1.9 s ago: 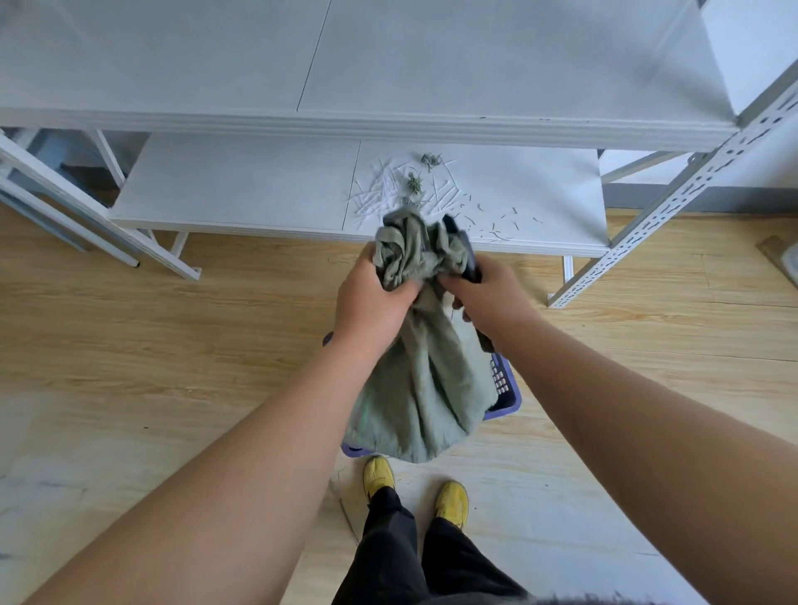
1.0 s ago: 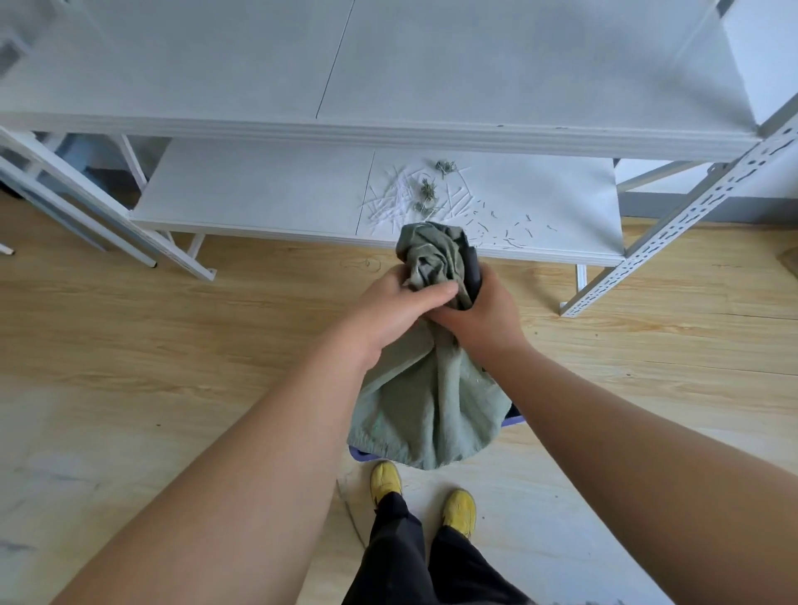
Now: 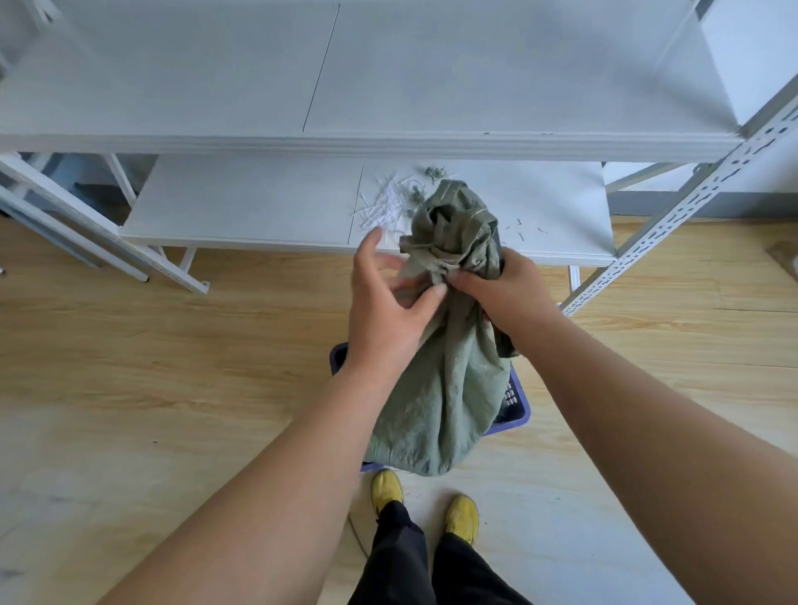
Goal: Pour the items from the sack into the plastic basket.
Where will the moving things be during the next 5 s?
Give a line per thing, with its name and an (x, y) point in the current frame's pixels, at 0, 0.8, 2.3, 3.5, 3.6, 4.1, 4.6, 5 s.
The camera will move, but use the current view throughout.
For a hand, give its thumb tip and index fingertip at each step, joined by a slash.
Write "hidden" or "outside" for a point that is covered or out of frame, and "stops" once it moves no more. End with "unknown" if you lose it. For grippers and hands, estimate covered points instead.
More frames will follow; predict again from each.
green woven sack: (446, 337) (418, 336) (401, 308) (405, 272) (405, 266) (385, 265) (390, 244) (400, 285)
black utility knife: (501, 293) (481, 297) (451, 282) (461, 227) (459, 228) (445, 279) (457, 221) (464, 233)
long teal mailer package: hidden hidden hidden (415, 496) (413, 497) (406, 498) (396, 488) (390, 486)
left hand: (442, 289)/(384, 231) (417, 253)/(408, 249) (435, 327)/(394, 291) (388, 252)/(378, 232) (411, 266)/(391, 245) (390, 226)/(385, 224) (397, 188)/(391, 181) (425, 322)/(374, 275)
right hand: (450, 269)/(463, 258) (433, 263)/(443, 268) (404, 281)/(422, 279) (414, 205)/(437, 201) (413, 205)/(433, 205) (386, 299)/(406, 259) (411, 224)/(422, 210) (420, 240)/(441, 241)

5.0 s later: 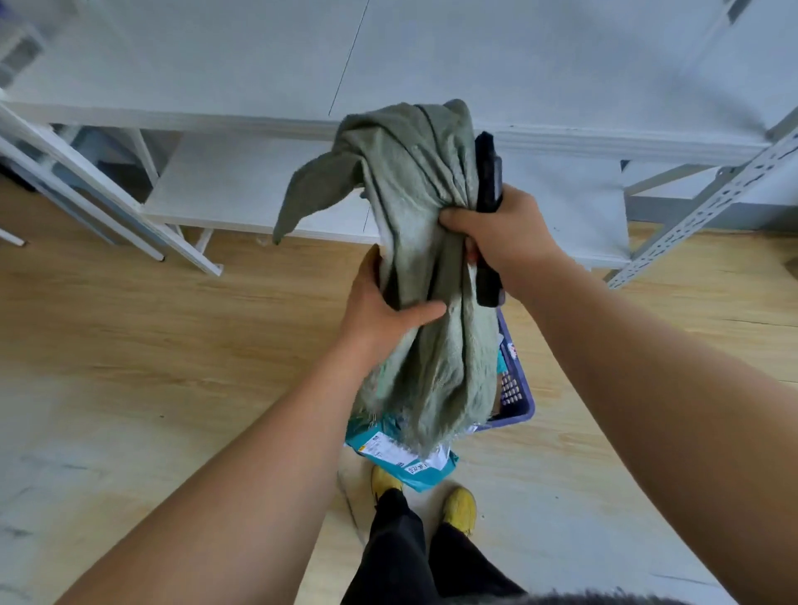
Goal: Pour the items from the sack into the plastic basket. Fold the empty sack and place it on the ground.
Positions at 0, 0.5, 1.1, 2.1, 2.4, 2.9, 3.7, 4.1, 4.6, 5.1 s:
green woven sack: (421, 262) (394, 297) (385, 252) (382, 238) (370, 204) (240, 223) outside outside (29, 547) (242, 518)
black utility knife: (489, 212) (443, 297) (450, 235) (438, 254) (469, 218) (378, 211) (181, 431) outside (188, 523) (349, 498)
long teal mailer package: (401, 454) (408, 457) (407, 443) (381, 484) stops
left hand: (445, 299)/(395, 253) (403, 273)/(393, 268) (386, 266)/(374, 263) (377, 205)/(369, 196) (421, 235)/(380, 204) (253, 234)/(217, 214) outside outside (61, 567)/(44, 557) (255, 541)/(247, 537)
right hand: (444, 218)/(466, 219) (394, 315)/(415, 286) (411, 241)/(421, 231) (376, 271)/(418, 219) (424, 216)/(434, 200) (323, 235)/(325, 193) (127, 453)/(131, 412) outside (155, 534)/(153, 508) (345, 520)/(344, 501)

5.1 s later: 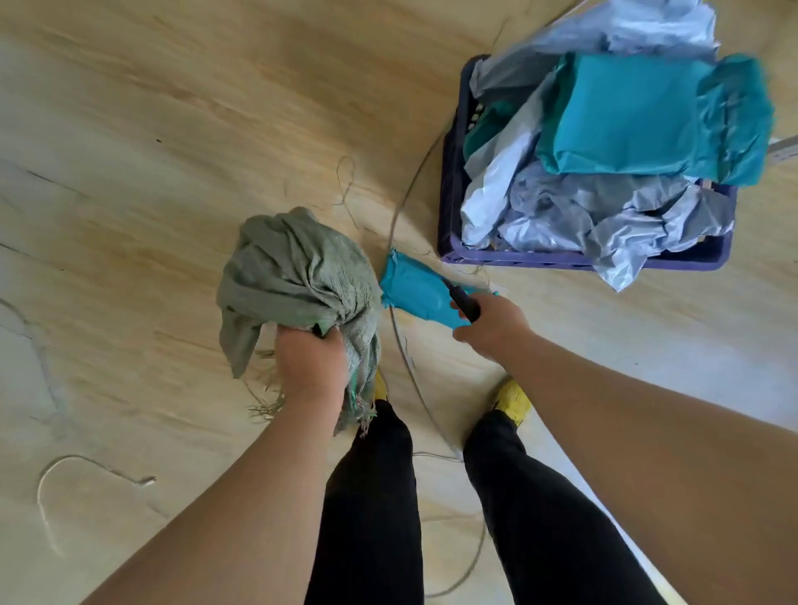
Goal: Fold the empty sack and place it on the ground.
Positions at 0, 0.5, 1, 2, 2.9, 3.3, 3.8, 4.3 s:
green woven sack: (305, 287) (352, 277) (346, 286) (360, 297) (447, 333) (605, 306) (703, 287) (727, 218)
black utility knife: (464, 303) (463, 285) (456, 298) (457, 360) (582, 388) outside outside outside
long teal mailer package: (430, 294) (430, 294) (447, 311) (437, 326) (545, 369) outside outside outside
left hand: (326, 322)/(311, 314) (405, 319)/(387, 316) (422, 310)/(407, 327) (434, 314)/(414, 320) (472, 348)/(437, 359) (637, 314)/(582, 327) (788, 292)/(722, 285) outside/(744, 210)
right hand: (457, 330)/(452, 305) (453, 309)/(456, 279) (445, 322)/(461, 303) (445, 346)/(440, 345) (568, 405)/(578, 398) outside outside outside

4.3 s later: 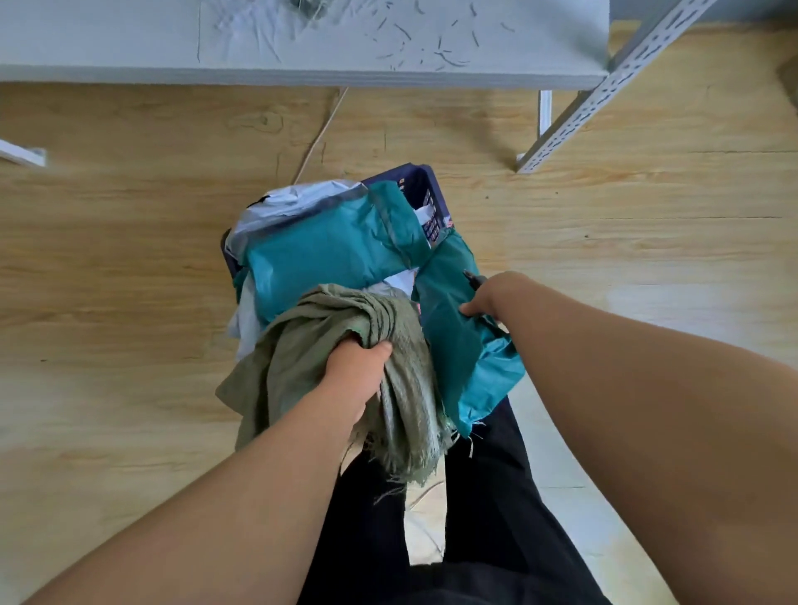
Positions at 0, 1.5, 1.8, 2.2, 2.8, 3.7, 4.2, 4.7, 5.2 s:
green woven sack: (337, 355) (338, 314) (340, 319) (341, 325) (285, 343) (260, 479) outside hidden hidden
black utility knife: (484, 306) (430, 247) (448, 242) (448, 243) (340, 269) (271, 318) hidden hidden hidden
long teal mailer package: (464, 331) (419, 264) (427, 266) (428, 270) (436, 298) (449, 339) stops
left hand: (388, 335)/(367, 330) (376, 280)/(371, 300) (378, 286)/(373, 306) (366, 299)/(358, 318) (268, 305)/(268, 320) (209, 436)/(242, 423) unknown
right hand: (458, 308)/(474, 278) (419, 263)/(427, 246) (448, 254)/(452, 250) (452, 267)/(464, 252) (310, 331)/(315, 280) (284, 361)/(260, 326) unknown

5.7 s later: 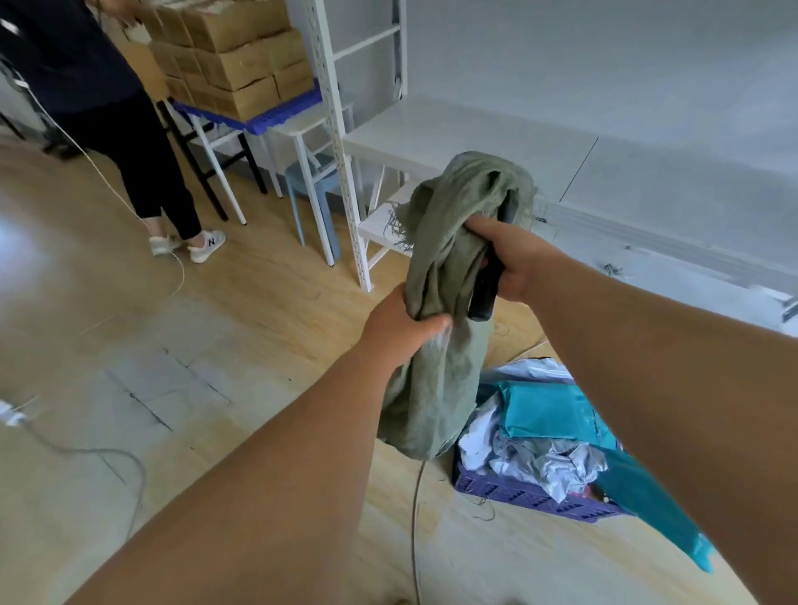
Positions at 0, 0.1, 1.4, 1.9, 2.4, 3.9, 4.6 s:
green woven sack: (449, 299) (440, 310) (420, 371) (412, 356) (408, 359) (398, 376) (422, 348)
black utility knife: (486, 281) (488, 260) (455, 338) (465, 322) (479, 337) (491, 288) (514, 261)
left hand: (451, 317)/(424, 292) (419, 296)/(407, 294) (416, 273)/(396, 278) (411, 359)/(389, 348) (396, 275)/(347, 287) (388, 370)/(368, 339) (351, 362)/(337, 354)
right hand: (457, 216)/(452, 230) (446, 218)/(455, 239) (401, 338)/(433, 316) (415, 305)/(437, 309) (456, 320)/(455, 321) (457, 279)/(471, 272) (495, 251)/(499, 240)

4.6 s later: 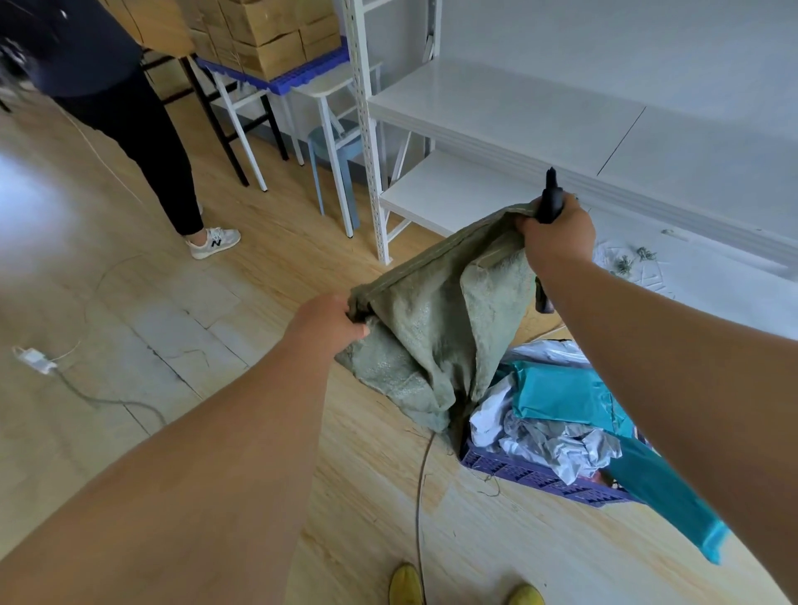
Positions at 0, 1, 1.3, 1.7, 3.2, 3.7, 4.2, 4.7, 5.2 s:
green woven sack: (443, 318) (428, 324) (397, 321) (390, 322) (445, 349) (421, 293) (410, 274) (433, 283) (447, 372)
black utility knife: (549, 231) (457, 255) (468, 291) (435, 294) (463, 253) (474, 210) (470, 263) (491, 237) (488, 294)
left hand: (370, 328)/(355, 319) (410, 233)/(407, 236) (324, 225)/(329, 229) (352, 224)/(355, 227) (419, 285)/(437, 263) (403, 293)/(397, 312) (444, 200)/(431, 204) (430, 332)/(416, 317) (457, 310)/(464, 287)
right hand: (529, 218)/(534, 207) (420, 274)/(443, 278) (447, 311)/(455, 314) (399, 316)/(431, 324) (446, 279)/(441, 240) (430, 193)/(441, 153) (434, 254)/(445, 248) (449, 213)/(467, 199) (460, 276)/(469, 282)

